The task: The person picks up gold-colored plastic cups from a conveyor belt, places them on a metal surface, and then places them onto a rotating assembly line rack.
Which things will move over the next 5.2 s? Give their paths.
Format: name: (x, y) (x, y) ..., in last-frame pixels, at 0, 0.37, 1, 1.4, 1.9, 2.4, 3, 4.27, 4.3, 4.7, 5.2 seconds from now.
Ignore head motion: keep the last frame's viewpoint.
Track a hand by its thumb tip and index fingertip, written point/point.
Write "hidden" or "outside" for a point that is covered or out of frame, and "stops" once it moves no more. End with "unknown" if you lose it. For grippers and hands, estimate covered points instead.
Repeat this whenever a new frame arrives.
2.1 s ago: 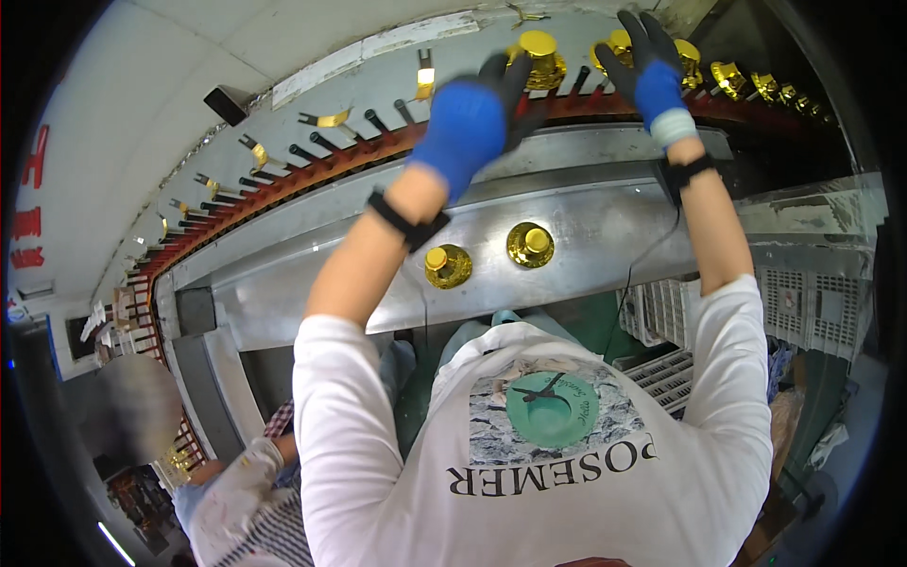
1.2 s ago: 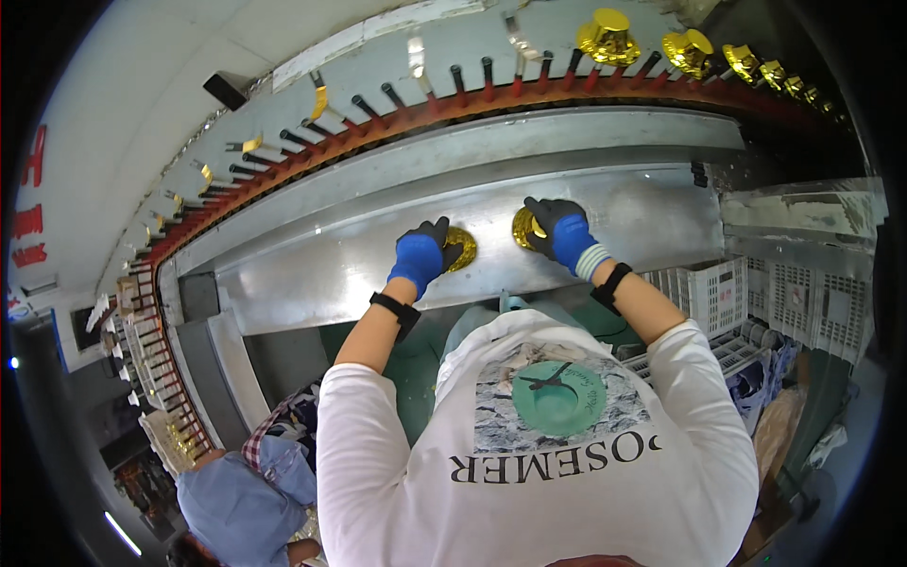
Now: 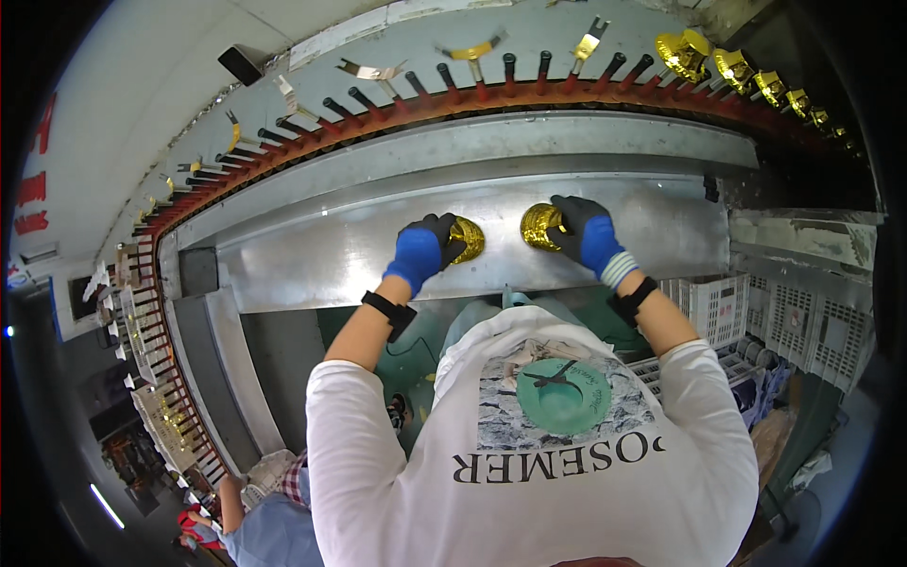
gold plastic cup: (683, 54) (683, 54) (572, 38) (534, 69) (475, 235) (510, 226) stops
gold plastic cup: (731, 68) (731, 68) (648, 46) (602, 58) (553, 224) (606, 215) (606, 215) (606, 215) (606, 215) (606, 215) hidden
gold plastic cup: hidden (737, 62) (737, 62) (737, 62) (737, 62) (737, 62) (524, 45) (410, 257) (412, 255) (410, 247) (388, 250)
gold plastic cup: hidden (772, 77) (772, 77) (772, 77) (772, 77) (772, 77) (605, 40) (474, 253) (477, 252) (464, 233) (447, 234)
left hand: (461, 240)/(451, 215) (493, 209)/(481, 155) (585, 42)/(561, 18) (549, 76)/(531, 37) (481, 240)/(474, 206) (529, 163)/(523, 115) (524, 37)/(499, 12) (425, 248)/(415, 235) (427, 247)/(417, 233) (423, 253)/(404, 225) (419, 192)/(402, 150)
right hand: (553, 227)/(554, 195) (591, 168)/(605, 129) (629, 35)/(632, 12) (606, 67)/(608, 34) (560, 225)/(564, 195) (635, 105)/(656, 70) (567, 25)/(578, 4) (476, 238)/(479, 213) (476, 241)/(479, 217) (463, 239)/(461, 213) (483, 156)/(497, 118)

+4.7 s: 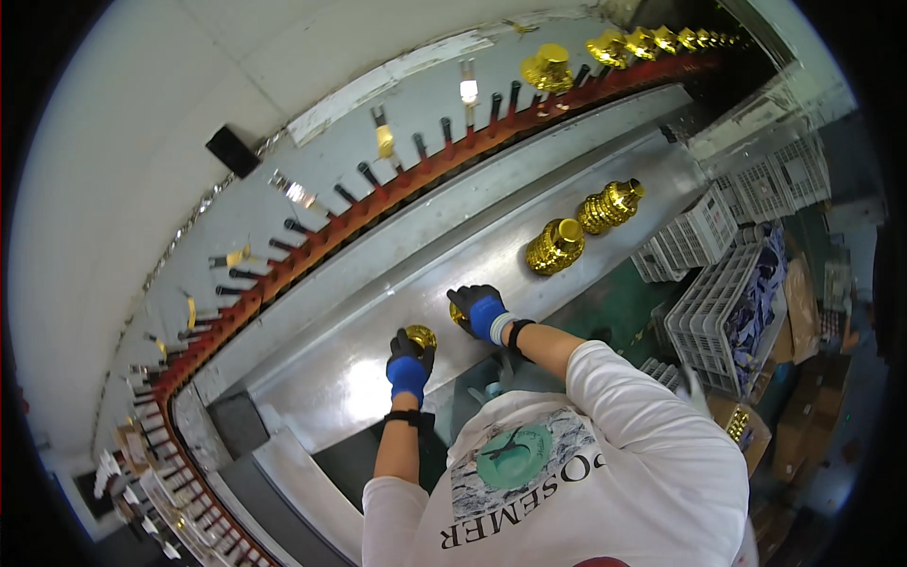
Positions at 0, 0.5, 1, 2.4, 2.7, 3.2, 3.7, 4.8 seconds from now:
gold plastic cup: (547, 68) (547, 68) (447, 109) (471, 310) (471, 310) (471, 310) hidden hidden
gold plastic cup: (609, 50) (609, 50) (517, 69) (528, 288) (528, 288) (528, 288) hidden hidden
gold plastic cup: (641, 44) (641, 44) (641, 44) (641, 44) (557, 77) (599, 116) (472, 311) hidden
gold plastic cup: hidden (655, 32) (655, 32) (655, 32) (567, 63) (580, 143) (512, 294) (510, 282)
gold plastic cup: hidden hidden hidden (608, 54) (608, 54) (608, 54) (608, 54) (451, 288)
gold plastic cup: hidden hidden hidden (635, 46) (635, 46) (635, 46) (635, 46) (526, 235)
left hand: (429, 344)/(400, 324) (411, 284)/(380, 249) (434, 116)/(411, 93) (518, 198)/(495, 142) (506, 86)/(477, 56) (475, 189)/(460, 151) (461, 323)/(436, 297) (452, 291)/(433, 260)
right hand: (462, 315)/(451, 291) (459, 225)/(459, 185) (486, 69)/(486, 57) (514, 122)/(520, 83) (508, 66)/(511, 46) (538, 176)/(534, 157) (503, 303)/(492, 277) (520, 238)/(513, 207)

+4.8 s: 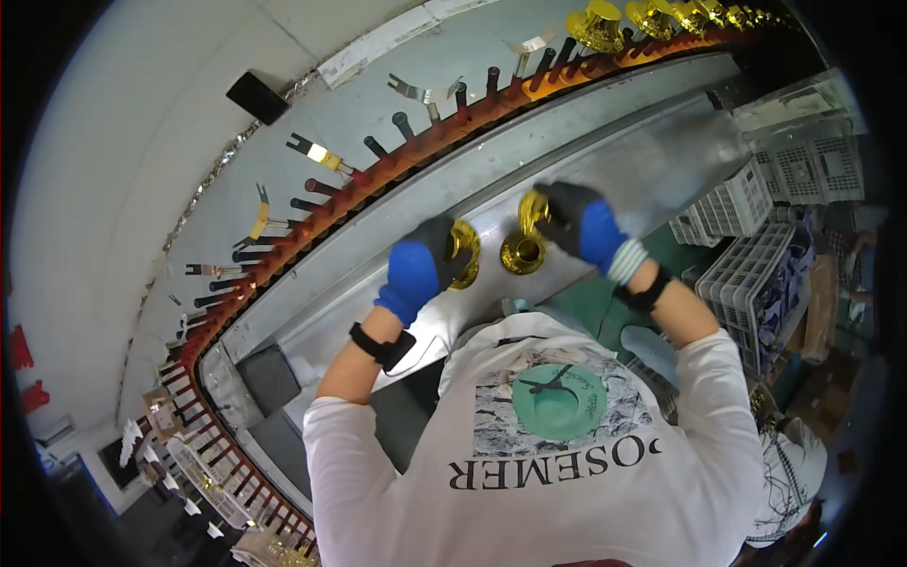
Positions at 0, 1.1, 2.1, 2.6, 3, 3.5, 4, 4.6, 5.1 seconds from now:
gold plastic cup: (456, 254) (470, 287) hidden hidden hidden hidden hidden hidden hidden
gold plastic cup: (540, 215) (543, 272) hidden hidden hidden hidden hidden hidden hidden
gold plastic cup: (595, 27) (513, 100) (463, 271) (463, 271) hidden hidden hidden hidden hidden
gold plastic cup: (652, 17) (579, 43) (536, 257) (536, 257) hidden hidden hidden hidden hidden
gold plastic cup: hidden (651, 38) (651, 38) (537, 109) (467, 275) (495, 269) (495, 269) hidden hidden
gold plastic cup: hidden (696, 26) (696, 26) (611, 59) (535, 261) (570, 255) (570, 255) hidden hidden
gold plastic cup: hidden hidden hidden (668, 66) (668, 66) (668, 66) (592, 81) (489, 267) (523, 237)
gold plastic cup: hidden hidden hidden (756, 69) (756, 69) (756, 69) (664, 63) (554, 253) (598, 225)
left hand: (465, 249)/(451, 216) (527, 102)/(505, 60) (583, 77)/(558, 22) (524, 124)/(502, 86) (468, 273)/(452, 243) (578, 124)/(566, 71) (563, 98)/(546, 68) (487, 275)/(469, 239) (640, 51)/(620, 10)
right hand: (541, 210)/(539, 176) (573, 52)/(569, 24) (598, 11)/outside (575, 71)/(575, 41) (527, 255)/(520, 223) (610, 44)/(629, 13) (599, 61)/(594, 38) (542, 258)/(536, 228) (647, 8)/outside

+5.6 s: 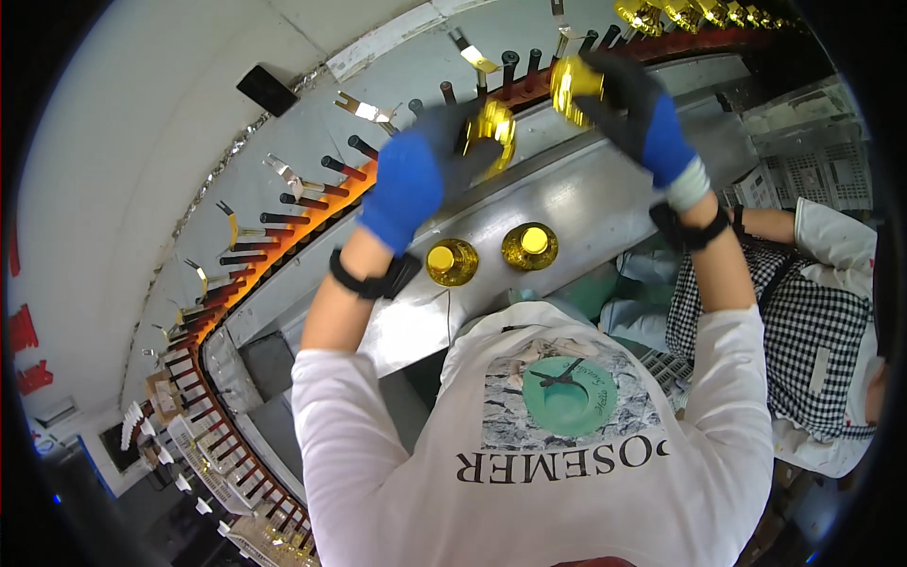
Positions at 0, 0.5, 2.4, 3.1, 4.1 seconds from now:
gold plastic cup: (486, 137) (513, 239) (721, 166) hidden hidden
gold plastic cup: (578, 92) (571, 229) hidden hidden hidden
left hand: (491, 144)/(476, 107) (509, 245)/(497, 201) (694, 251)/(674, 222) (760, 31)/outside (765, 29)/(752, 10)
right hand: (574, 97)/(577, 54) (566, 227)/(564, 194) unknown

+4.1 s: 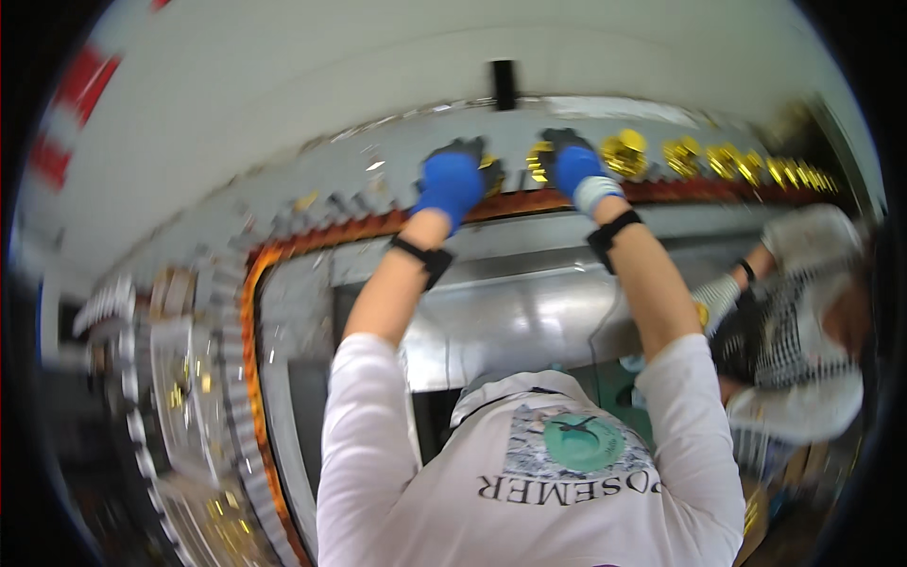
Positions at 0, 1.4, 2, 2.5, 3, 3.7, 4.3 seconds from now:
gold plastic cup: (485, 170) (497, 496) (407, 534) (387, 527) stops
gold plastic cup: (546, 160) (450, 245) (349, 278) (393, 470) (369, 488) (397, 530) (397, 530)
left hand: (497, 159)/(483, 138) (501, 531)/(478, 526) (390, 566)/(372, 561) (357, 550)/(350, 547) (367, 545)/(361, 546) (425, 551)/(430, 548) (434, 561)/(442, 557)
right hand: (542, 147)/(540, 130) (429, 249)/(426, 222) (327, 276)/(327, 246) (367, 504)/(353, 483) (356, 519)/(346, 510) (399, 482)/(392, 467) (399, 480)/(392, 468)

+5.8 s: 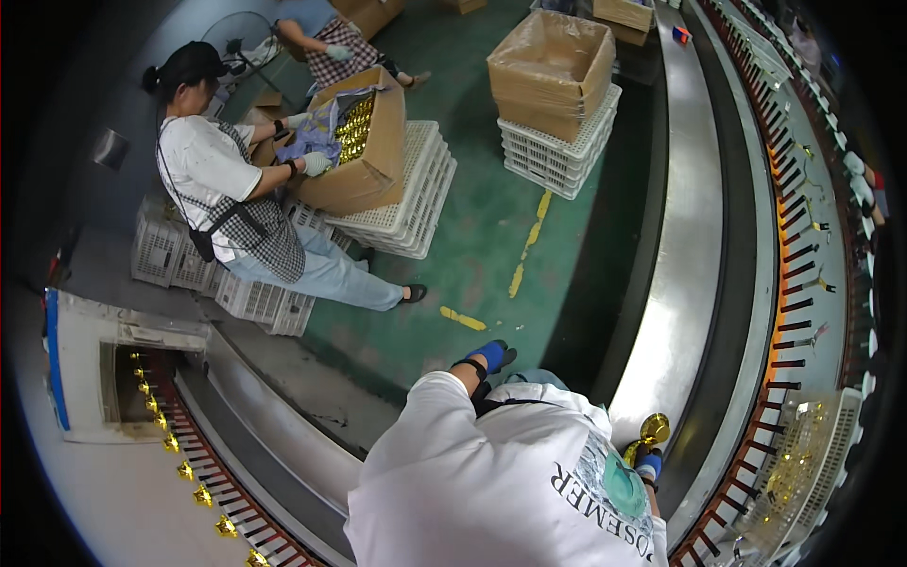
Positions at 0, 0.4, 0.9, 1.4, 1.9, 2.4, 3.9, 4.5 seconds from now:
gold plastic cup: hidden hidden hidden hidden hidden (758, 563) (712, 552) hidden
gold plastic cup: outside outside outside outside outside outside outside (683, 487)
gold plastic cup: outside outside outside outside outside outside outside (643, 507)
left hand: (514, 350)/(505, 350) (513, 341)/(505, 345) (528, 341)/(519, 342) (549, 388)/(544, 368) (731, 565)/(752, 558) (753, 566)/(766, 560) outside (676, 489)/(696, 471)
right hand: (639, 443)/(643, 448) (633, 456)/(646, 460) (634, 456)/(648, 461) (639, 479)/(660, 485) outside outside outside (651, 524)/(666, 522)

